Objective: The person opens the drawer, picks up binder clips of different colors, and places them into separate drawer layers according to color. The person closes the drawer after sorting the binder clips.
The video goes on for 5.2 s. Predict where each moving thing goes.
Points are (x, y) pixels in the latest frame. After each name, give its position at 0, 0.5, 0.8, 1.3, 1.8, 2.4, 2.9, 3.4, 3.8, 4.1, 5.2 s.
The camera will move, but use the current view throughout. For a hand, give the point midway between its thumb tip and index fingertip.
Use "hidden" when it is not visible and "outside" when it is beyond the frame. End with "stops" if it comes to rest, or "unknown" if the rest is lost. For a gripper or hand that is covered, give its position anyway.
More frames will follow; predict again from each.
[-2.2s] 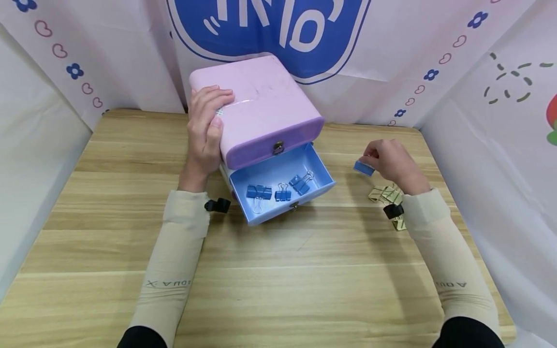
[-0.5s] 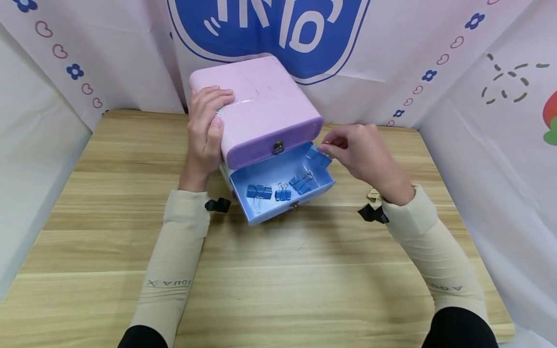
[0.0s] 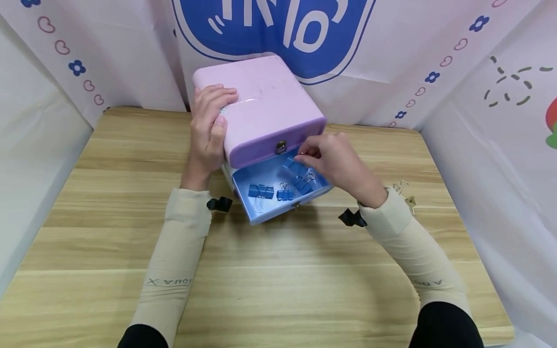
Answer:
blue binder clip: (294, 167) (282, 174) (282, 175) (283, 177) (283, 177) (283, 177) (283, 177) (283, 177) (283, 177) (283, 177) hidden
right hand: (291, 161) (277, 168) (276, 167) (289, 163) (305, 179) (309, 201) (294, 215) (287, 215) (288, 215) (289, 213) (279, 192)

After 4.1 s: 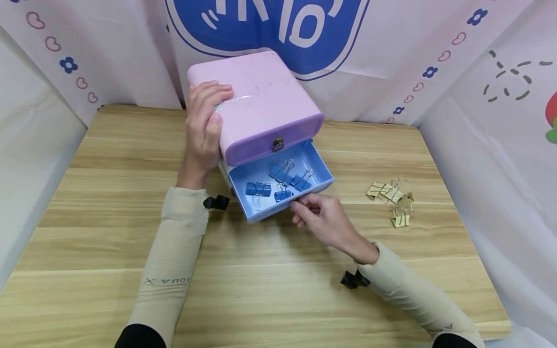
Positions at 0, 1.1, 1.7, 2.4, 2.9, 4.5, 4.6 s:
blue drawer: (279, 183) (276, 176) (273, 169) (270, 163) (269, 163) (226, 173) (226, 173)
right hand: (286, 211) (275, 190) (268, 178) (266, 172) (268, 172) (270, 151) (270, 151)

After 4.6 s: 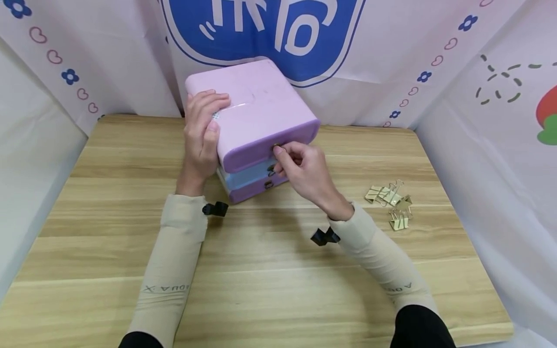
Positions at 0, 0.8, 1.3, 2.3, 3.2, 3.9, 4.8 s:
purple drawer: (271, 146) (279, 162) (281, 167) stops
right hand: (268, 157) (282, 180) (289, 190) (310, 202) (375, 184) (375, 197) (365, 195)

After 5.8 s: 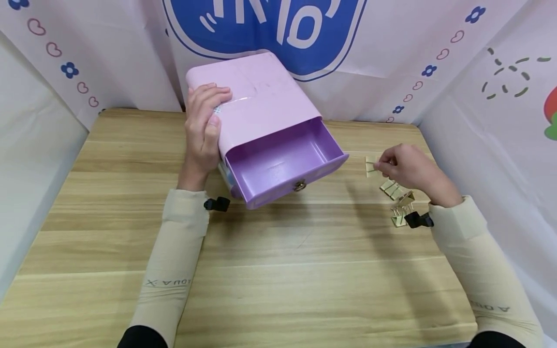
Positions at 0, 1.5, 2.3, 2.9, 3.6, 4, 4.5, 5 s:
yellow binder clip: (371, 167) (329, 131) (299, 154) (298, 161) stops
right hand: (369, 170) (329, 136) (297, 153) (312, 139) (363, 138) (388, 147) (403, 165) (406, 185)

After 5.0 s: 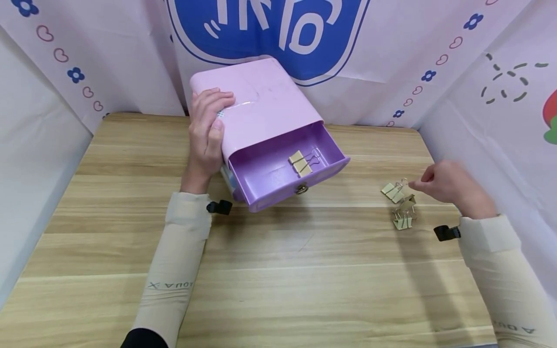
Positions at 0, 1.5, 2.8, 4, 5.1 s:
yellow binder clip: (407, 204) (405, 203) (418, 182) (379, 142) (298, 146)
right hand: (407, 188) (396, 205) (405, 187) (362, 143) (283, 147)

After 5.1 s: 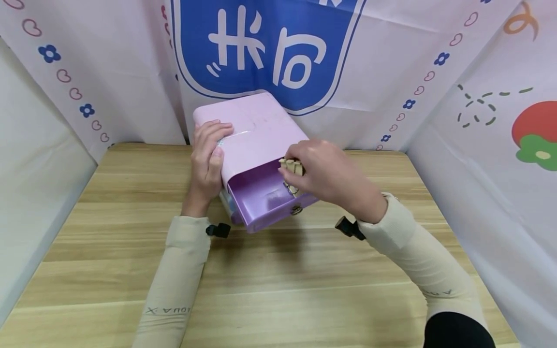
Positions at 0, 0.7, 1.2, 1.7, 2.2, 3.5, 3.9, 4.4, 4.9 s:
yellow binder clip: (292, 167) (274, 192) stops
yellow binder clip: (382, 210) (382, 210) (382, 210) (382, 210) (382, 210) (383, 211) (383, 209) (378, 197) (380, 181)
right hand: (277, 168) (265, 183) (304, 162) (349, 165) (378, 175) (379, 210) (378, 209) (375, 197) (377, 181)

